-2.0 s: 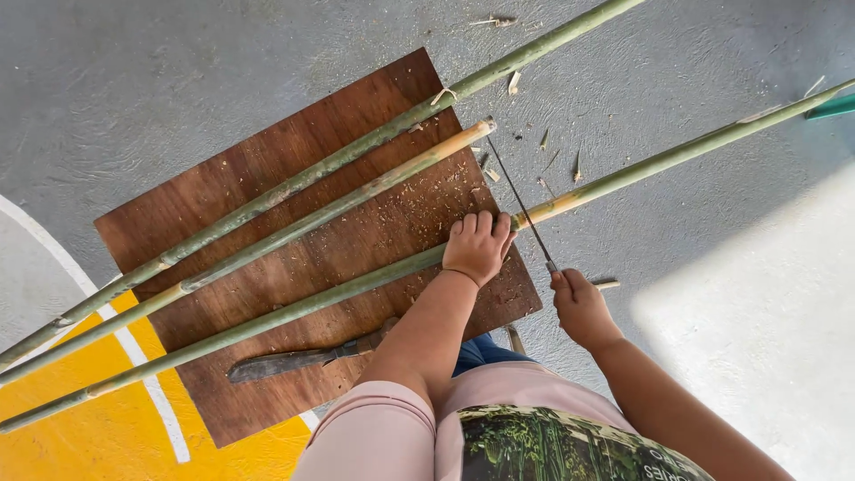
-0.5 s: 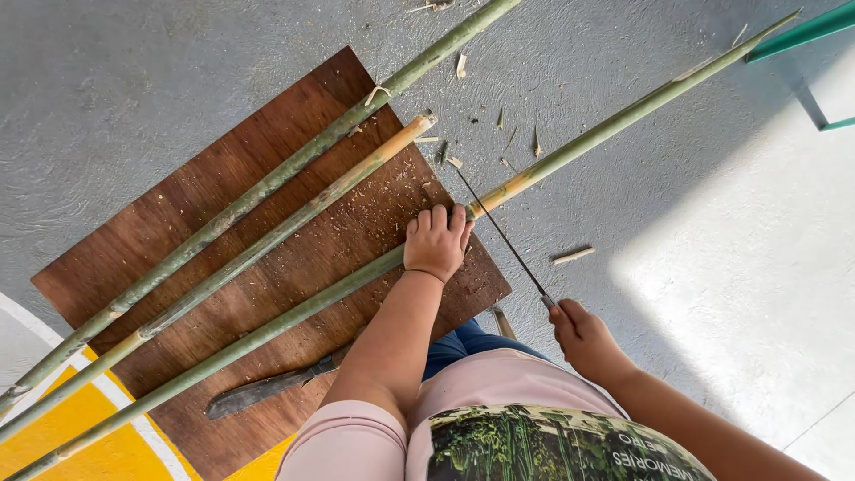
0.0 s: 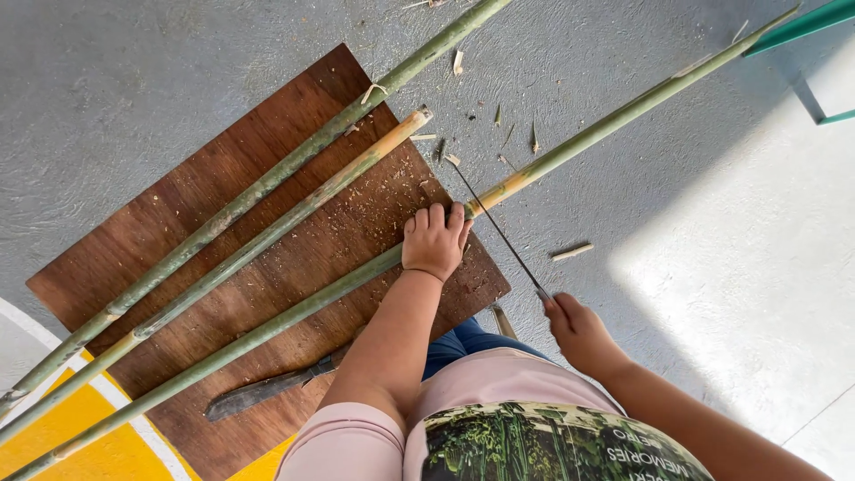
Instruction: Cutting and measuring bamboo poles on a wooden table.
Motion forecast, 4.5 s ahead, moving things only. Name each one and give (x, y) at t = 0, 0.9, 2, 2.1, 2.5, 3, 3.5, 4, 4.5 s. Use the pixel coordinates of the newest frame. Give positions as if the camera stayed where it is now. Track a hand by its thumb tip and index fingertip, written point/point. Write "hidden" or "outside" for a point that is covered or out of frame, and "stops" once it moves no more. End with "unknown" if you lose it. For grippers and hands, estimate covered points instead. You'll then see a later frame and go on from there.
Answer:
thin-bladed hand saw with gray handle: (508, 244) (485, 217) (508, 250) (492, 230) (503, 256) (468, 222) (466, 205) (477, 222) (485, 247)
right hand: (544, 300)/(547, 314) (520, 271)/(524, 284) (541, 308)/(546, 325) (520, 279)/(527, 296) (537, 317)/(541, 327) (500, 277)/(505, 290) (487, 259)/(492, 270) (500, 268)/(502, 282) (506, 303)/(507, 310)

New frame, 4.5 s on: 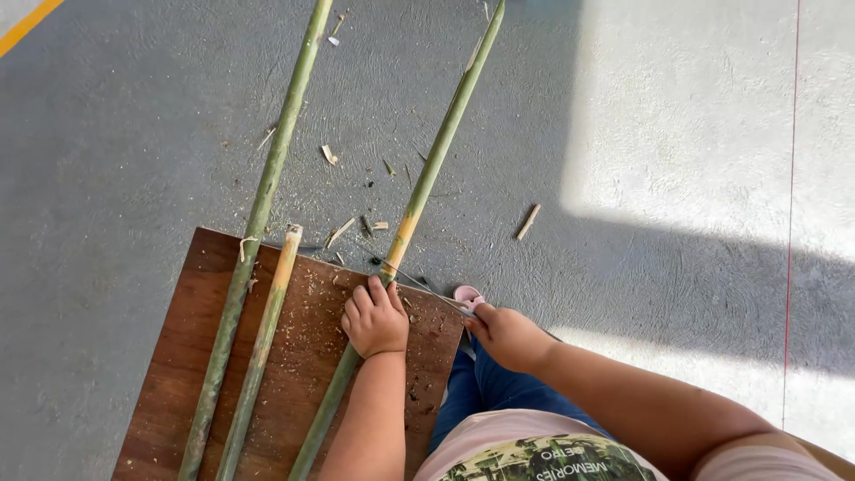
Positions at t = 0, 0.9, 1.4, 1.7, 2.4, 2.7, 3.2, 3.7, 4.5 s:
thin-bladed hand saw with gray handle: (421, 286) (411, 279) (397, 268) (439, 292) (406, 298) (407, 297) (388, 283) (398, 287) (432, 292)
left hand: (389, 282)/(371, 278) (390, 281)/(371, 276) (390, 279)/(371, 275) (390, 279)/(371, 273) (387, 300)/(367, 295) (385, 300)/(366, 295) (385, 298)/(366, 292) (393, 289)/(376, 284) (390, 289)/(372, 282)
right hand: (467, 323)/(477, 324) (456, 310)/(463, 312) (440, 297)/(454, 303) (488, 323)/(498, 330) (456, 327)/(464, 327) (450, 325)/(465, 330) (427, 311)/(441, 312) (445, 307)/(455, 311) (488, 327)/(497, 334)

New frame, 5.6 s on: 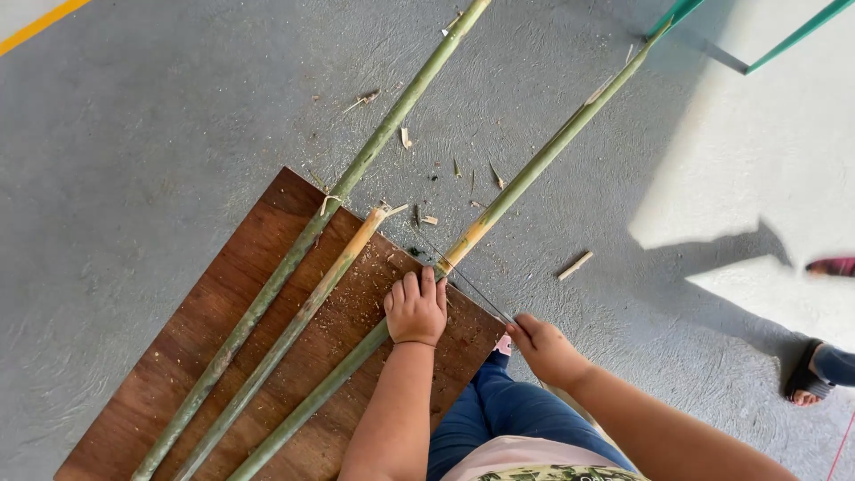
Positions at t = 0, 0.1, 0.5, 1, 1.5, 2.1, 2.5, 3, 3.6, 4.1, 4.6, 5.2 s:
thin-bladed hand saw with gray handle: (470, 286) (479, 293) (465, 277) (465, 278) (467, 277) (475, 292) (457, 268) (452, 264) (452, 264) (465, 276) (475, 286) (481, 288)
right hand: (510, 328)/(519, 339) (526, 343)/(536, 354) (502, 320)/(506, 329) (506, 323)/(511, 334) (506, 321)/(511, 330) (515, 339)/(521, 349) (498, 314)/(502, 320) (493, 309)/(498, 316) (490, 308)/(496, 318) (504, 317)/(506, 325) (515, 328)/(518, 336) (522, 333)/(524, 341)

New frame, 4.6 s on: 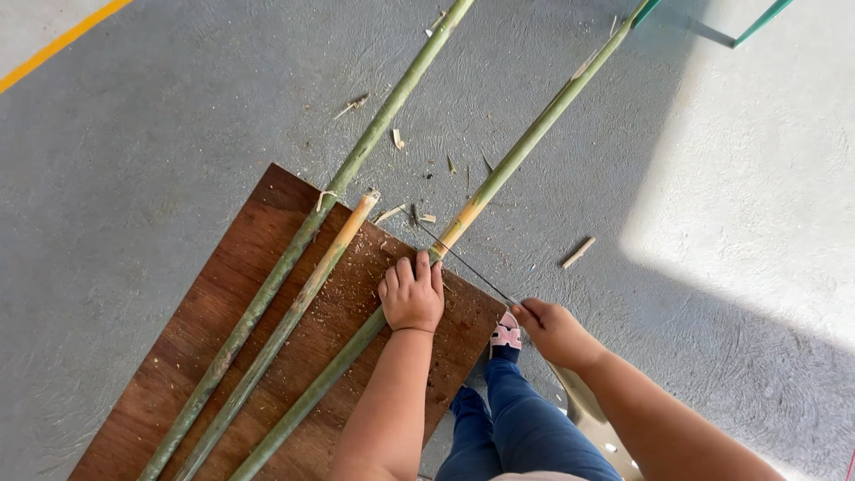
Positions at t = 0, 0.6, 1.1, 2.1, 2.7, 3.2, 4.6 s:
thin-bladed hand saw with gray handle: (473, 273) (478, 274) (487, 276) (472, 268) (477, 273) (454, 252) (499, 291)
right hand: (515, 311)/(519, 320) (522, 315)/(526, 324) (533, 319)/(533, 331) (512, 305)/(517, 313) (519, 310)/(522, 317) (492, 294)/(499, 307) (542, 336)/(543, 345)

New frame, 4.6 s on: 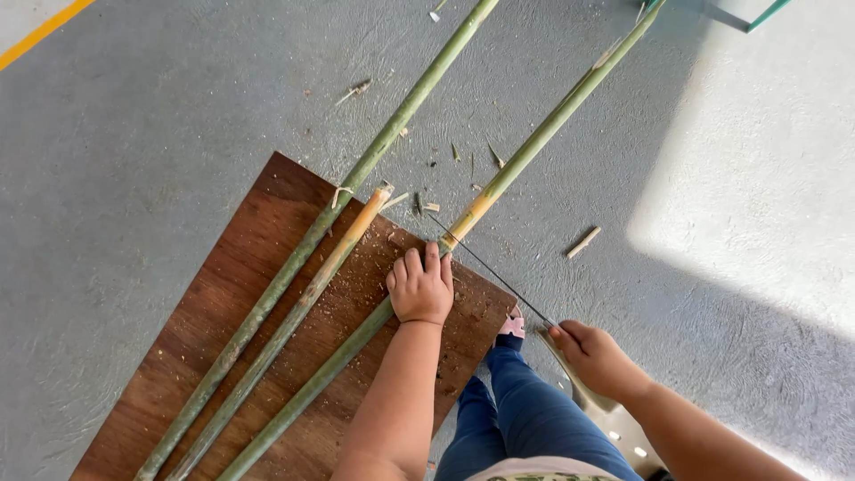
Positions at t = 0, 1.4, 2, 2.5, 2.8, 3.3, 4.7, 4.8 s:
thin-bladed hand saw with gray handle: (505, 283) (461, 241) (470, 256) (491, 270) (479, 264) (464, 247) (504, 276) (482, 255)
right hand: (548, 329)/(548, 337) (502, 286)/(509, 301) (510, 299)/(516, 312) (532, 317)/(537, 330) (518, 305)/(522, 320) (499, 290)/(507, 303) (556, 326)/(561, 341) (527, 298)/(534, 312)

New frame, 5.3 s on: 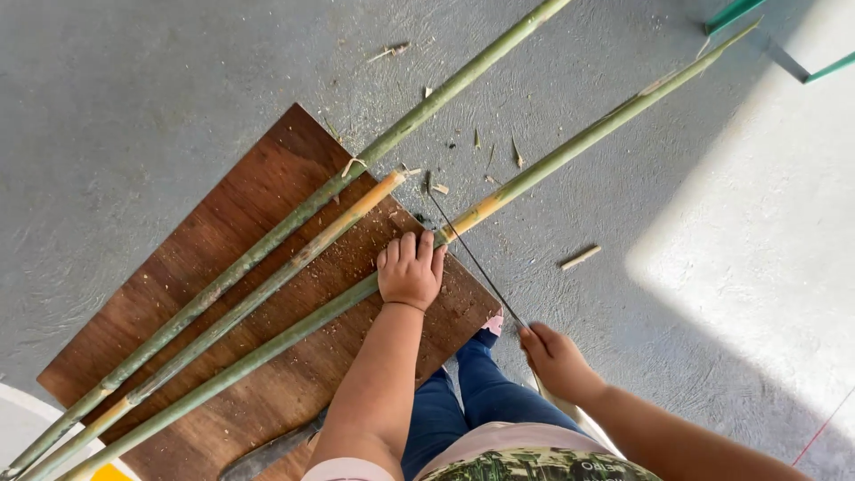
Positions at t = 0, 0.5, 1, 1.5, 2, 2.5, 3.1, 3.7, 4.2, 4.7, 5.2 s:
thin-bladed hand saw with gray handle: (486, 279) (505, 302) (484, 277) (456, 235) (445, 219) (464, 246) (467, 251) (461, 243) (492, 276) (453, 233) (449, 247)
right hand: (523, 333)/(524, 353) (544, 359)/(545, 375) (522, 328)/(527, 346) (487, 281)/(495, 303) (476, 269)/(485, 294) (497, 288)/(505, 315) (500, 293)/(508, 321) (493, 288)/(502, 310) (534, 329)/(540, 355) (484, 291)/(481, 278) (487, 296)/(490, 306)

